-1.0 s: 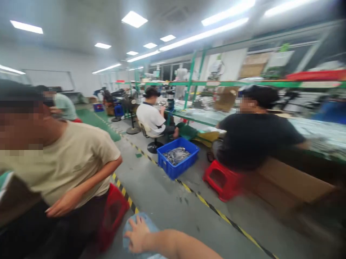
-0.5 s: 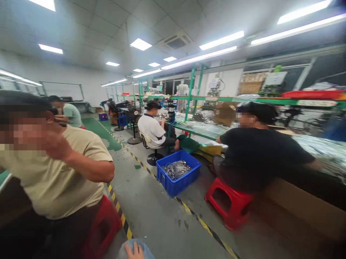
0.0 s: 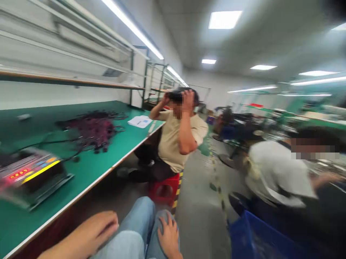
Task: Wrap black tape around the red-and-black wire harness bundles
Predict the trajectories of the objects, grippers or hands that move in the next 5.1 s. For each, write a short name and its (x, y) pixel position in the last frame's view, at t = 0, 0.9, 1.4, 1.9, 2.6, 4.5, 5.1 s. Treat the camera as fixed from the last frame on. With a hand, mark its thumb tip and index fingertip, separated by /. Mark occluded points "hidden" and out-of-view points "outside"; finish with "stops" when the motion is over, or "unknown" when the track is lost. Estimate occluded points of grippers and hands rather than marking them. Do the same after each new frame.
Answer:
red-and-black wire harness: hidden hidden hidden hidden (91, 126) (81, 99) (120, 184)
left hand: (111, 225)/(106, 235) (22, 192)/(6, 181) (93, 156)/(92, 150) (88, 147)/(84, 146) (92, 122)/(93, 124) (49, 41)/(70, 52) (144, 232)/(140, 235)

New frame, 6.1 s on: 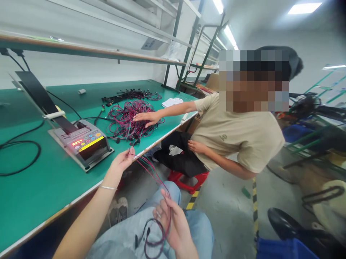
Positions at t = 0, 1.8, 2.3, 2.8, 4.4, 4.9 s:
red-and-black wire harness: (165, 198) (147, 197) (153, 190) (147, 197) (147, 208) (143, 218)
left hand: (130, 150)/(132, 147) (140, 141)/(141, 133) (139, 138)/(137, 134) (133, 135)/(133, 134) (136, 135)/(134, 132) (135, 146)/(134, 141)
right hand: (164, 200)/(159, 194) (169, 195)/(156, 193) (165, 210)/(160, 191) (147, 103)/(137, 105) unknown

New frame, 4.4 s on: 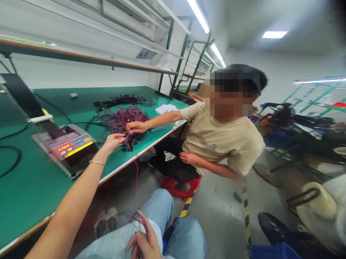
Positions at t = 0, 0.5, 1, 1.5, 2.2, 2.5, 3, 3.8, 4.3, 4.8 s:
red-and-black wire harness: (136, 216) (132, 226) (135, 221) (126, 236) (131, 235) (128, 238) (129, 242) (131, 246) (129, 246) (133, 231)
left hand: (127, 139)/(126, 137) (126, 150)/(125, 146) (121, 138)/(120, 138) (119, 138)/(122, 138) (132, 146)/(131, 143) (128, 147)/(131, 145) (135, 153)/(133, 149) (136, 156)/(136, 155) (137, 158)/(136, 158) (127, 155)/(129, 155)

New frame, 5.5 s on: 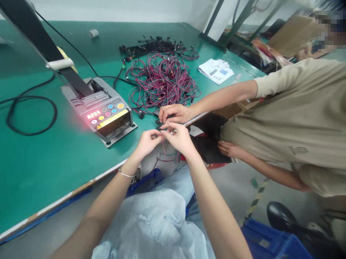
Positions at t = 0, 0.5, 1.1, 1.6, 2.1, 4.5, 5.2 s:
red-and-black wire harness: (164, 154) (161, 155) (165, 151) (165, 154) (166, 151) outside outside
left hand: (165, 137)/(163, 136) (164, 137)/(167, 136) (165, 137)/(166, 136) (166, 135)/(165, 137) (166, 132)/(163, 134) outside unknown
right hand: (163, 131)/(161, 129) (164, 135)/(165, 134) (166, 135)/(166, 135) (167, 135)/(166, 137) (165, 134)/(166, 136) outside outside

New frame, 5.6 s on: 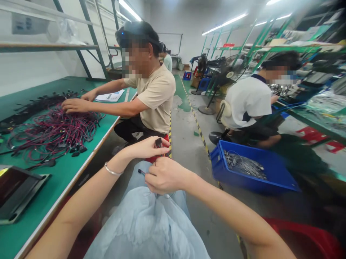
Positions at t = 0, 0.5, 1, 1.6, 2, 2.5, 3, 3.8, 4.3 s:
red-and-black wire harness: (158, 158) (158, 156) (177, 153) (175, 153) (182, 152) (192, 160) (196, 158) (205, 166) (197, 172)
left hand: (169, 150)/(170, 146) (160, 133)/(165, 129) (168, 123)/(172, 117) (184, 138)/(182, 138) (188, 140)/(185, 142) (154, 132)/(185, 145) unknown
right hand: (149, 182)/(155, 179) (171, 167)/(164, 155) (180, 130)/(176, 132) (183, 136)/(176, 132) (190, 130)/(184, 128) (203, 122)/(195, 129) (210, 117)/(199, 127) (273, 152)/(268, 158) (237, 163)/(235, 161)

